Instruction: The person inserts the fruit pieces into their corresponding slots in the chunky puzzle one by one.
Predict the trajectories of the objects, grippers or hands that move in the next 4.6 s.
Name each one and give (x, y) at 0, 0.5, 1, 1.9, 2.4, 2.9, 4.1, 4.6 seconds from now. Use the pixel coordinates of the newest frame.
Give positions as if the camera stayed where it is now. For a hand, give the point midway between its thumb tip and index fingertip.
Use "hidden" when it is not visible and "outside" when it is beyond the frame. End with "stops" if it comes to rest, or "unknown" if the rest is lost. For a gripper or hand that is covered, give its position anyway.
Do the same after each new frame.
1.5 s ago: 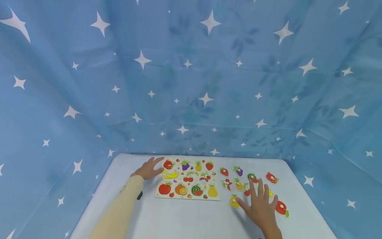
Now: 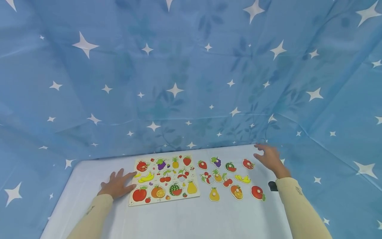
red pomegranate puzzle piece: (248, 164) (248, 163) (247, 163) (221, 154) (195, 153) (168, 154) (141, 165) (140, 165)
right hand: (258, 152) (252, 163) (252, 166) (224, 155) (198, 154) (172, 156) (145, 166) (143, 166)

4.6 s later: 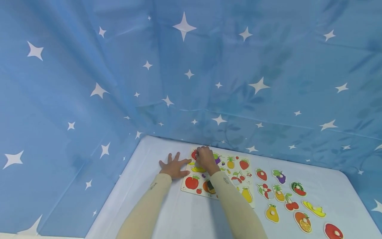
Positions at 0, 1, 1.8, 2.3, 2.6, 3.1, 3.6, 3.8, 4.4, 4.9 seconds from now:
purple grape puzzle piece: (280, 177) (280, 177) (280, 177) (280, 177) (280, 177) (279, 176) (279, 176) (280, 175) (275, 167) (252, 160)
right hand: (199, 156) (216, 147) (271, 156) (291, 166) (290, 172) (285, 178) (284, 177) (286, 177) (280, 169) (256, 161)

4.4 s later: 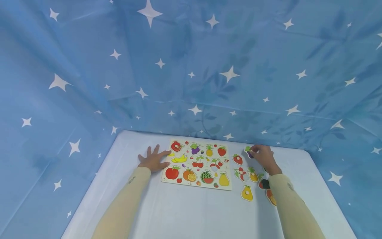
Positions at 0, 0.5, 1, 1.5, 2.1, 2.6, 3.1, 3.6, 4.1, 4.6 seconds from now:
purple grape puzzle piece: (249, 152) (228, 147) (204, 147) (194, 148) stops
right hand: (253, 153) (232, 148) (209, 146) (198, 148) (196, 149) (207, 136) (245, 141) (270, 154) (266, 164) (256, 173)

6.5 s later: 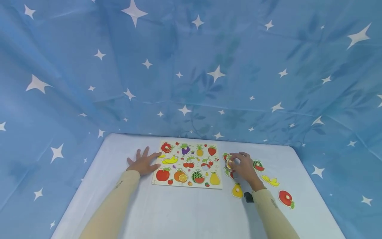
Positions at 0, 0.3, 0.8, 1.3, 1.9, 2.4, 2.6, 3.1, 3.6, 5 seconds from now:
pineapple puzzle piece: (230, 163) (222, 159) (206, 154) (200, 153) stops
right hand: (233, 163) (224, 158) (209, 154) (202, 152) (200, 150) (200, 150) (199, 147) (217, 139) (234, 142) (230, 158)

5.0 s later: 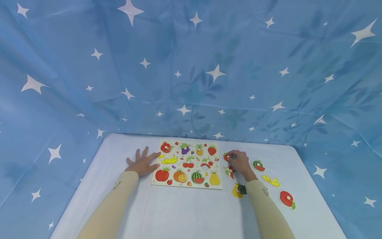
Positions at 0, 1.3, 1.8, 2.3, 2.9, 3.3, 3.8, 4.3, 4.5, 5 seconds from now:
red strawberry puzzle piece: (227, 157) (220, 152) (212, 151) stops
right hand: (230, 158) (223, 151) (216, 151) (216, 151) (213, 144) (227, 138) (260, 148) (274, 163) (276, 171) (275, 182)

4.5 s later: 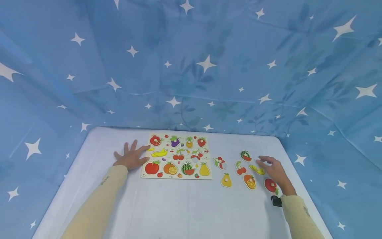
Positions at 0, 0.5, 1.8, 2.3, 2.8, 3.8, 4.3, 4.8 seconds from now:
yellow banana puzzle piece: (257, 169) (256, 170) (253, 161) (242, 154) (224, 150) (184, 144) (165, 148) (156, 152)
right hand: (262, 161) (260, 170) (258, 163) (246, 156) (228, 152) (188, 145) (169, 148) (161, 152)

